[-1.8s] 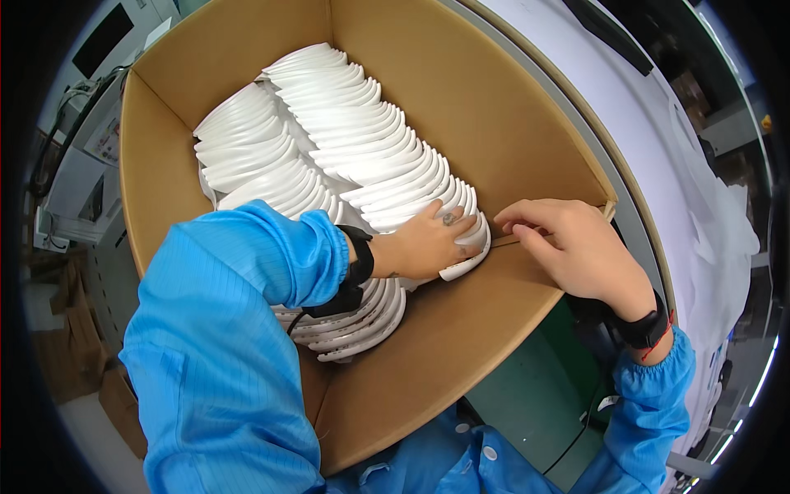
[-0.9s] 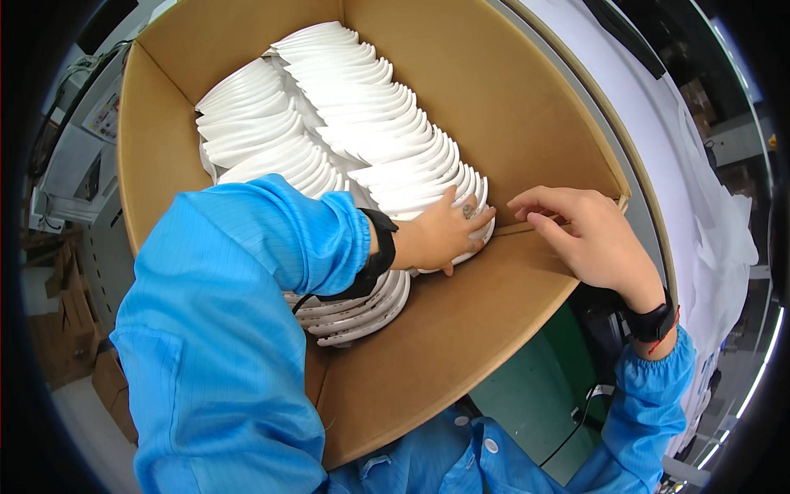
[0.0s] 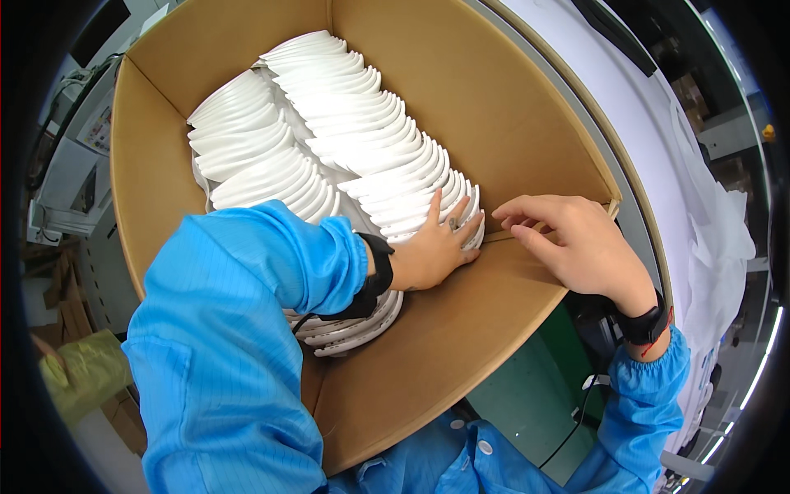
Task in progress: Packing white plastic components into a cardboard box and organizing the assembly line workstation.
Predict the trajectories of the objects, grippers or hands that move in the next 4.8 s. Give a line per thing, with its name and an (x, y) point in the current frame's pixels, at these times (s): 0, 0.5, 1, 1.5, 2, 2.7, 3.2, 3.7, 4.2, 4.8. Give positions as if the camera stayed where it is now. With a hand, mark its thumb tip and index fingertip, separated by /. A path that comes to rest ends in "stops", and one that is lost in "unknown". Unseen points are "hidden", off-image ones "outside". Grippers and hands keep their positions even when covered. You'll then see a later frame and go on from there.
left hand: (447, 271)/(475, 250) (444, 273)/(473, 246) (462, 273)/(471, 228) (469, 224)/(466, 177) (442, 197)/(427, 189) (363, 355)/(388, 328) (345, 343)/(382, 309) (359, 344)/(401, 305) (335, 236)/(301, 189) (347, 239)/(322, 181)
right hand: (527, 227)/(513, 216) (529, 228)/(514, 216) (524, 220)/(514, 213) (534, 206)/(522, 205) (549, 191)/(540, 188) (556, 189)/(542, 186) (553, 190)/(540, 184) (554, 189)/(541, 187) (558, 193)/(546, 190) (560, 188)/(546, 182)

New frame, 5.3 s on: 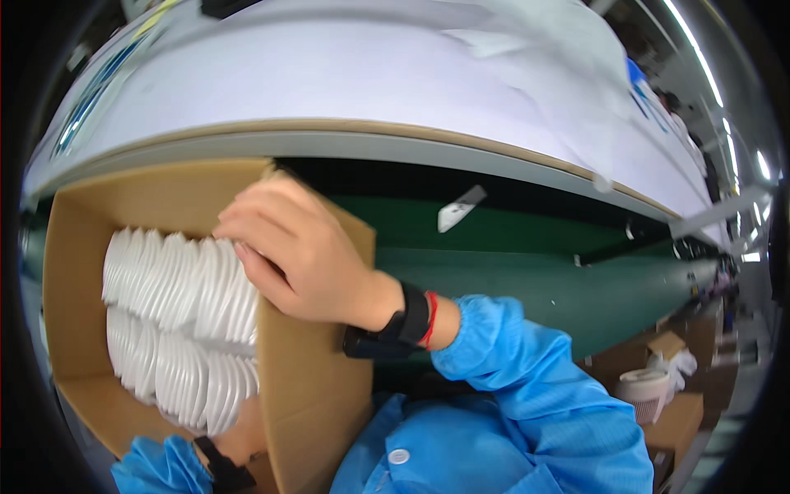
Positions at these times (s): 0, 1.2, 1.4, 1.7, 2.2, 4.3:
curved white plastic part: (460, 209) (449, 233) (491, 229) (474, 247) (169, 388) hidden
left hand: (304, 382)/(304, 352) (308, 349)/(324, 322) (283, 369)/(293, 337) (290, 400)/(278, 361) (283, 397)/(284, 357) (311, 415)/(303, 367)
right hand: (246, 245)/(233, 234) (476, 251)/(471, 244) (519, 253)/(507, 251) (540, 360)/(557, 300) (145, 403)/(153, 376) (485, 309)/(469, 292)

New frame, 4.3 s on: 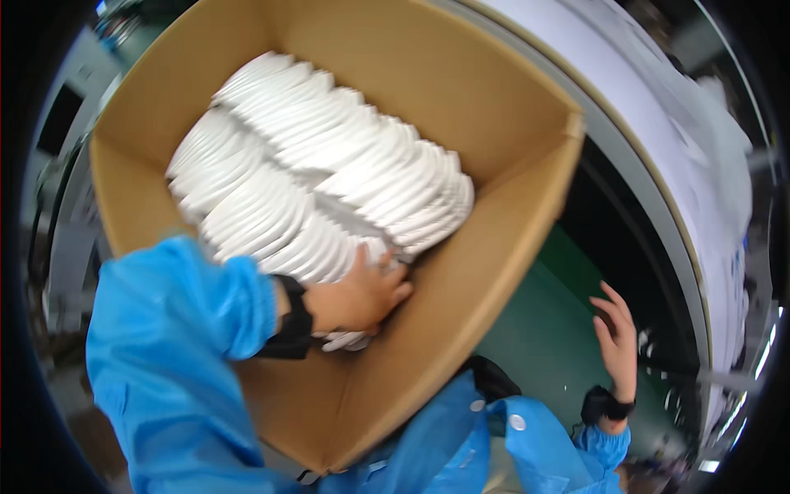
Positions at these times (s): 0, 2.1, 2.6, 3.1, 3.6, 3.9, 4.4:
white foam sheet: (704, 154) (706, 174) (382, 93) (275, 105) (319, 137) (329, 185) (322, 179)

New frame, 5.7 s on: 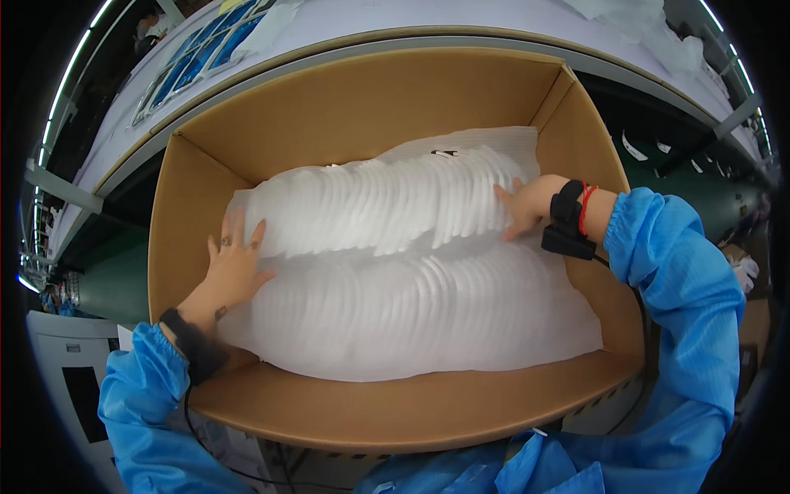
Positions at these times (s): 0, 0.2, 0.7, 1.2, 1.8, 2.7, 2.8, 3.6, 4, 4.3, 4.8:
white foam sheet: (407, 266) (397, 269) (395, 273) (388, 271) (406, 267) (533, 182) stops
curved white plastic part: (625, 140) (625, 140) (625, 140) (625, 140) (625, 140) (625, 140) (626, 134) (742, 164) (686, 143) (655, 150) (661, 146)
curved white plastic part: (633, 149) (633, 149) (633, 149) (633, 149) (633, 149) (633, 149) (633, 149) (633, 149) (633, 149) (595, 144) (621, 168)
curved white plastic part: (664, 147) (664, 147) (664, 147) (664, 147) (664, 147) (664, 147) (664, 147) (664, 147) (664, 147) (664, 147) (647, 148)
left hand: (272, 276)/(258, 221) (282, 244)/(262, 209) (276, 207)/(263, 191) (230, 313)/(225, 298) (251, 301)/(245, 276) (648, 361)/(652, 303) (652, 356)/(657, 298) (648, 221)/(640, 185) (618, 187)/(605, 182) (584, 170)/(574, 183) (602, 175)/(593, 181)
right hand: (510, 247)/(498, 188) (509, 227)/(509, 169) (471, 173)/(497, 148) (501, 339)/(475, 294) (574, 311)/(551, 256) (545, 163)/(547, 150) (548, 160)/(551, 148) (649, 182)/(648, 197) (600, 140)/(601, 133) (575, 168)/(575, 165) (620, 188)/(614, 179)

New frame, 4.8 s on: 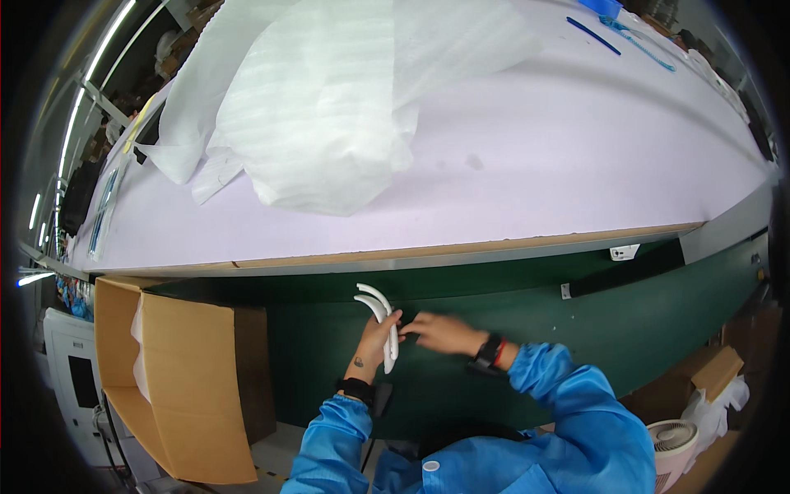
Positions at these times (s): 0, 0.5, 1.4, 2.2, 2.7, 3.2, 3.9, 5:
curved white plastic part: (381, 325) (400, 337) (412, 360) (398, 355) (391, 371) (351, 398) (54, 357) (135, 302)
curved white plastic part: (389, 317) (408, 331) (421, 358) (409, 352) (393, 373) (335, 410) (57, 350) (137, 302)
curved white plastic part: (475, 269) (443, 276) (436, 353) (423, 351) (384, 383) (285, 447) (56, 357) (127, 304)
curved white plastic part: (625, 252) (625, 252) (615, 266) (461, 350) (390, 383) (311, 425) (56, 361) (101, 308)
left hand: (393, 310)/(392, 311) (412, 313)/(413, 316) (429, 359)/(429, 350) (431, 361)/(430, 338) (421, 374)/(417, 353) (381, 424)/(338, 393) (67, 357)/(51, 338) (146, 313)/(139, 302)
right hand: (421, 331)/(414, 318) (460, 290)/(458, 278) (580, 244)/(589, 240) (459, 305)/(445, 305) (403, 321)/(392, 325) (348, 372)/(340, 366) (237, 450)/(207, 437) (182, 393)/(172, 389)

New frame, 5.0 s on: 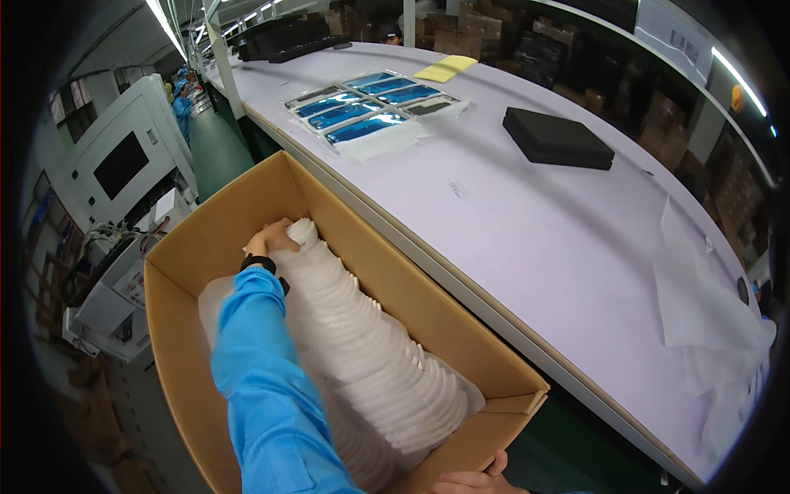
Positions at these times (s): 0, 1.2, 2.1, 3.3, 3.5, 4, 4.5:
curved white plastic part: hidden (667, 478) (667, 478) (651, 470) (644, 464) hidden hidden
left hand: (300, 252)/(295, 226) (319, 215)/(312, 200) outside/(577, 473) (622, 450)/(620, 444) (617, 444)/(613, 440) (601, 430)/(600, 424) (581, 444)/(589, 427)
right hand: outside/(419, 490) outside/(434, 472) outside stops

